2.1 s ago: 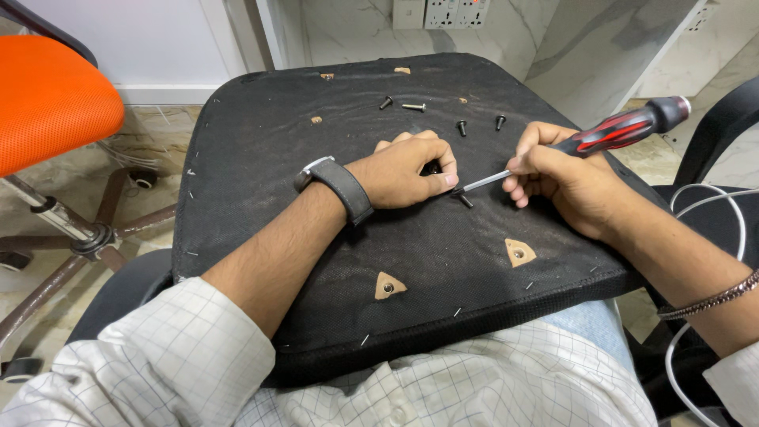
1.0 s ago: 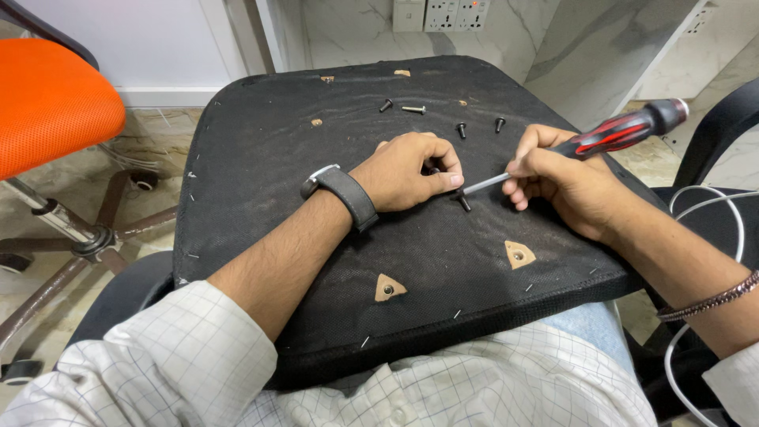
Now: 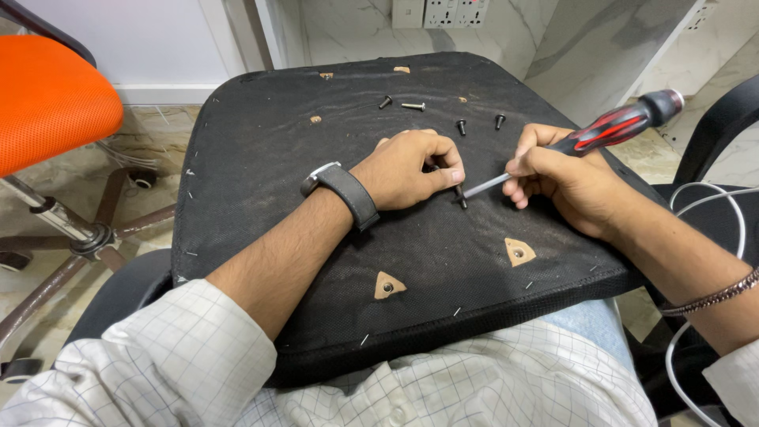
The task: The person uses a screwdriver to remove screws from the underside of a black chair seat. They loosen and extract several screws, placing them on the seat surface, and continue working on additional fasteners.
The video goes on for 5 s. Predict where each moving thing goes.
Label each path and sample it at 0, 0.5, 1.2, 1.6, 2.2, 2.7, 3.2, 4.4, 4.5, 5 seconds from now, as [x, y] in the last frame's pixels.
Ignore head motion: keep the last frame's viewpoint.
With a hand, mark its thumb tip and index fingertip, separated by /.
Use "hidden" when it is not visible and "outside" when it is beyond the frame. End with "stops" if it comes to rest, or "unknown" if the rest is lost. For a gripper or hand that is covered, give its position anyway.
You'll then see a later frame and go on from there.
red and black screwdriver: [576, 142] [575, 144] [578, 143] [580, 139] [580, 139] [579, 141] [592, 138] [585, 138] stops
right hand: [515, 160]/[524, 165] [513, 161]/[523, 166] [516, 156]/[526, 165] [519, 158]/[527, 165] [520, 159]/[526, 164] [516, 160]/[526, 166] [528, 150]/[533, 156] [524, 156]/[530, 161] stops

